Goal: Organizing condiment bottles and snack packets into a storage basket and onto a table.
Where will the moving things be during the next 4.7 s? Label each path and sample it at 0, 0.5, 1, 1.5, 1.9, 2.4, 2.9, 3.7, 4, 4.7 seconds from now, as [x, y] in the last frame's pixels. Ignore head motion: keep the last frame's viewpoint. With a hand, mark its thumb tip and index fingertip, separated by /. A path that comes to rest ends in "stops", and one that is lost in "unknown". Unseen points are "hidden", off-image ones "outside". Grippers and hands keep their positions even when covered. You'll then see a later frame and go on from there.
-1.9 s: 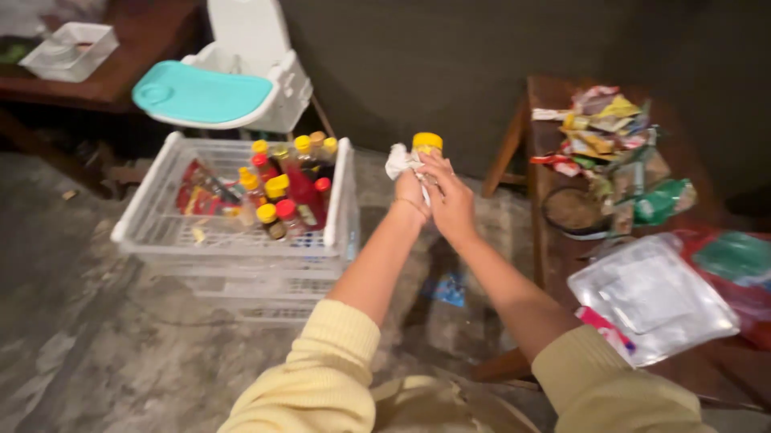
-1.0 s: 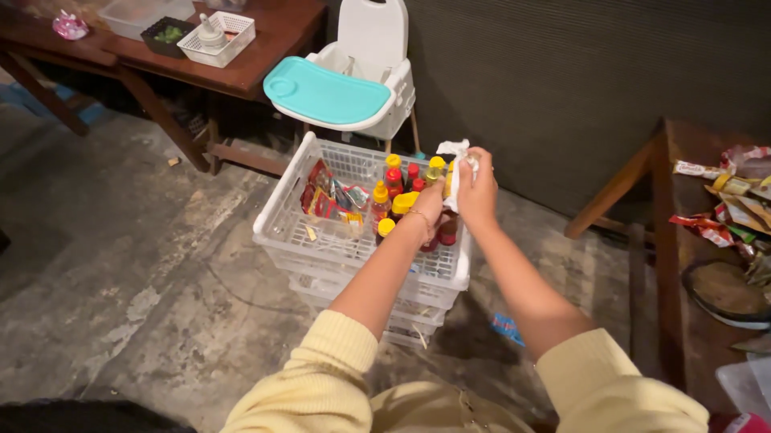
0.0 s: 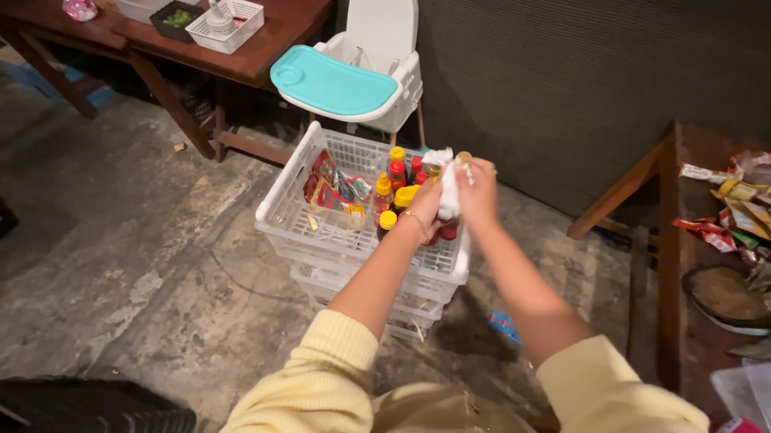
small jar with yellow lid: [451, 181] [453, 192] [465, 180] [454, 185] [423, 207] [427, 244] [435, 247] [440, 257] stops
crumpled white tissue: [448, 183] [462, 186] [485, 181] [479, 189] [454, 229] [431, 277] [433, 276] [612, 277] [701, 331] outside
left hand: [445, 171]/[455, 174] [465, 196]/[451, 176] [475, 175]/[460, 157] [461, 180]/[448, 162] [434, 200]/[419, 180] [427, 251]/[421, 232] [435, 252]/[438, 230] [536, 249]/[520, 240] [662, 276]/[637, 276] outside/[770, 360]
right hand: [459, 167]/[461, 163] [459, 170]/[470, 162] [483, 168]/[468, 162] [469, 183]/[458, 177] [464, 214]/[459, 209] [432, 253]/[427, 258] [437, 258]/[431, 254] [608, 248]/[604, 238] [715, 306]/[708, 303] outside

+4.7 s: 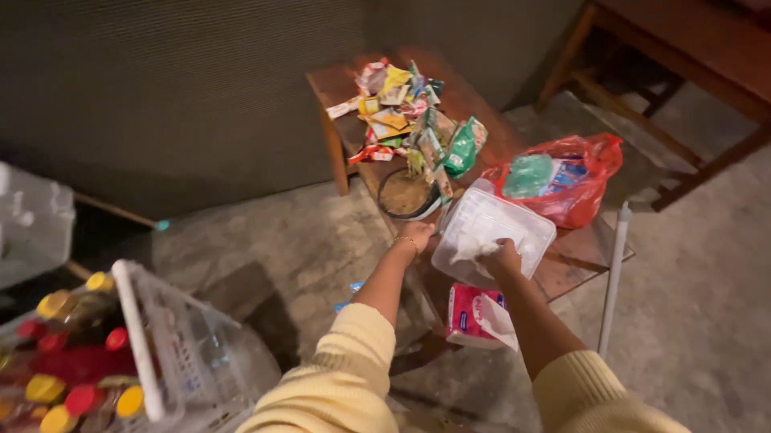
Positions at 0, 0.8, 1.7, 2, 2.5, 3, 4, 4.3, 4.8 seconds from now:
crumpled white tissue: [473, 249] [480, 267] stops
strip of green-edged seasoning sachets: [431, 156] [434, 158] [385, 158] [336, 189] [269, 231] [162, 269] [122, 266] [146, 297] [146, 288]
left hand: [438, 222]/[435, 231] [457, 208]/[454, 204] [371, 179]/[345, 163] [312, 184]/[309, 185] [226, 225]/[225, 229] [113, 260]/[105, 263] [102, 258]/[66, 267] [79, 279]/[87, 274] [120, 283]/[102, 282]
right hand: [474, 259]/[499, 241] [502, 206]/[517, 209] [380, 177]/[381, 166] [345, 208]/[350, 185] [289, 234]/[269, 263] [171, 230]/[162, 235] [119, 282]/[129, 270] [171, 310]/[164, 298] [156, 272]/[148, 272]

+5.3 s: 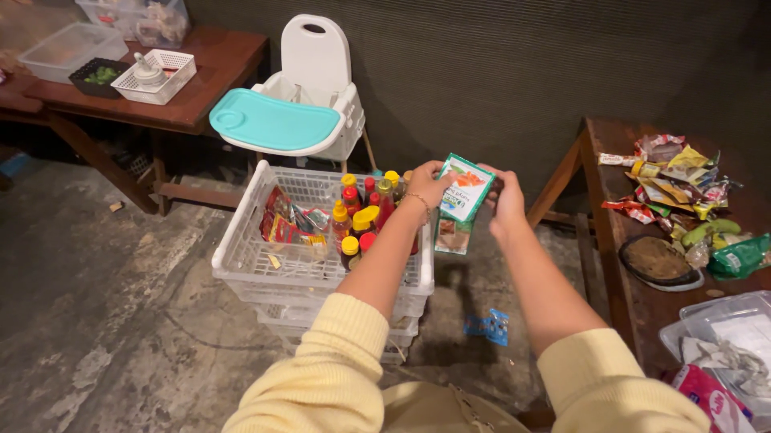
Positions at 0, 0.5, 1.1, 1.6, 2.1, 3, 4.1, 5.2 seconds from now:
strip of green-edged seasoning sachets: [463, 190] [436, 176] [425, 193] [410, 186] [378, 177] [292, 172] [302, 195] [307, 190]
left hand: [457, 172]/[453, 168] [424, 155]/[418, 152] [414, 169]/[396, 177] [398, 164]/[387, 172] [356, 176]/[330, 181] [293, 202]/[268, 204] [301, 202]/[301, 192] [304, 201]/[295, 182]
right hand: [499, 172]/[482, 168] [481, 178]/[467, 197] [453, 164]/[433, 165] [441, 164]/[427, 181] [386, 182]/[389, 172] [290, 176]/[300, 153] [304, 187]/[301, 181] [314, 182]/[312, 177]

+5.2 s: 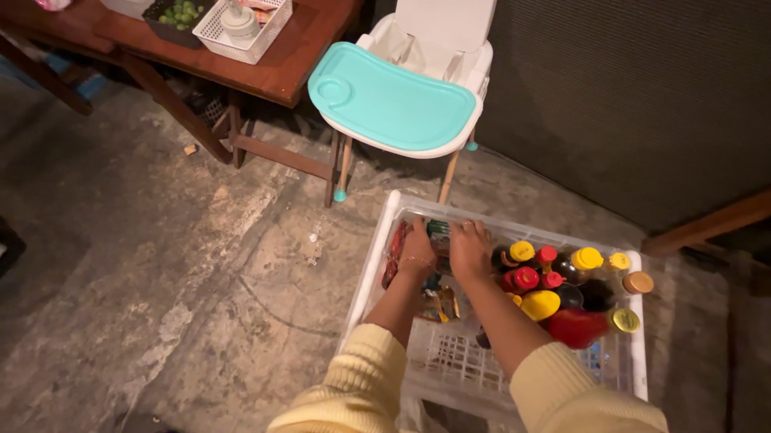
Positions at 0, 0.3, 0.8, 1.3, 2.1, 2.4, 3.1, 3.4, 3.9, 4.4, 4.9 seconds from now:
strip of green-edged seasoning sachets: [438, 236] [445, 250] [438, 245] [452, 244] [448, 249] [443, 242] [433, 237] [427, 245] [428, 240] [429, 244] [434, 246]
teal and silver packet: hidden hidden hidden hidden [430, 287] [432, 293] [434, 297] [425, 296] [436, 272] [442, 262] [443, 259]
left hand: [429, 245]/[419, 216] [431, 207]/[429, 192] [423, 253]/[394, 222] [436, 247]/[452, 221] [433, 252]/[431, 244] [432, 248]/[428, 239] [437, 236]/[420, 233] [417, 237]/[414, 238] [420, 239]/[412, 235] [421, 246]/[416, 239] [424, 244]/[420, 239]
right hand: [453, 234]/[451, 224] [461, 210]/[462, 202] [450, 250]/[451, 254] [460, 254]/[460, 252] [456, 261]/[457, 259] [462, 261]/[464, 257] [434, 266]/[434, 247] [443, 275]/[448, 271] [451, 263]/[450, 249] [455, 255]/[480, 250] [440, 260]/[448, 246]

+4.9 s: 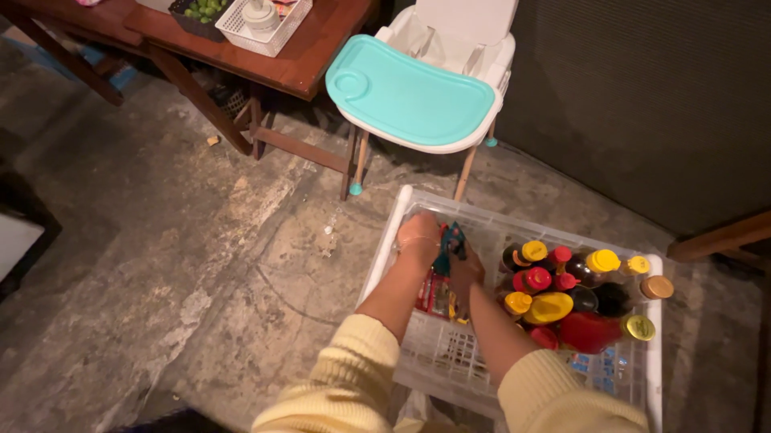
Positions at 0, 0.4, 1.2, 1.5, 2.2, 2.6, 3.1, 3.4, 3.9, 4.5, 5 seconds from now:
strip of green-edged seasoning sachets: [441, 233] [445, 233] [455, 233] [463, 240] [455, 246] [472, 275] hidden hidden hidden hidden hidden
teal and silver packet: [451, 248] [456, 255] [445, 277] [445, 277] [445, 277] [445, 277] [445, 277] [445, 277] [445, 277] hidden hidden
left hand: [432, 232]/[429, 227] [449, 205]/[446, 198] [446, 228]/[441, 225] [473, 234]/[465, 220] [464, 230]/[457, 234] [477, 177]/[475, 198] [717, 232]/[668, 237] outside outside outside outside
right hand: [448, 248]/[457, 235] [443, 256]/[450, 252] [453, 243]/[468, 235] [466, 239]/[478, 237] [446, 254]/[475, 231] [494, 210]/[495, 201] outside/[763, 264] outside outside outside outside

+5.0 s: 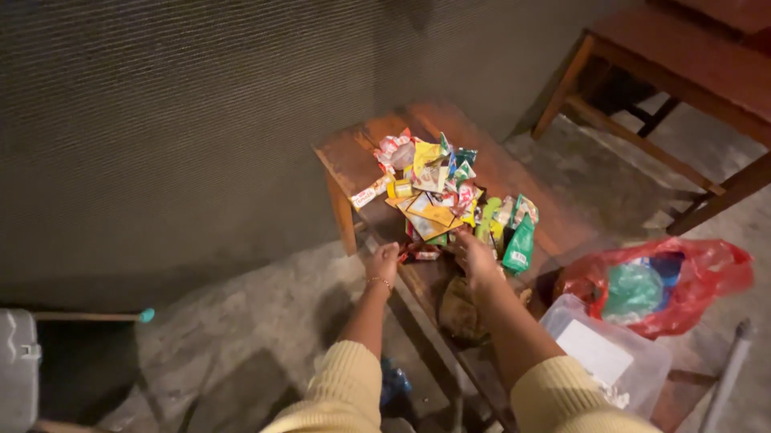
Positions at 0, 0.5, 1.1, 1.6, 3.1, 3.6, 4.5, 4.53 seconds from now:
brown and orange seasoning packet: [430, 216] [424, 210] [446, 196] [462, 198] [444, 202] [467, 205] [444, 233] [443, 233]
left hand: [398, 245]/[396, 248] [415, 228]/[414, 229] [432, 207]/[431, 216] [446, 190]/[439, 190] [421, 186]/[424, 188] [447, 181]/[440, 184] [442, 221]/[445, 219] [438, 221]/[441, 217]
right hand: [464, 233]/[456, 235] [429, 233]/[427, 218] [455, 218]/[462, 210] [493, 199]/[498, 198] [441, 228]/[440, 203] [482, 210]/[480, 200] [462, 221]/[466, 202] [464, 216]/[464, 205]

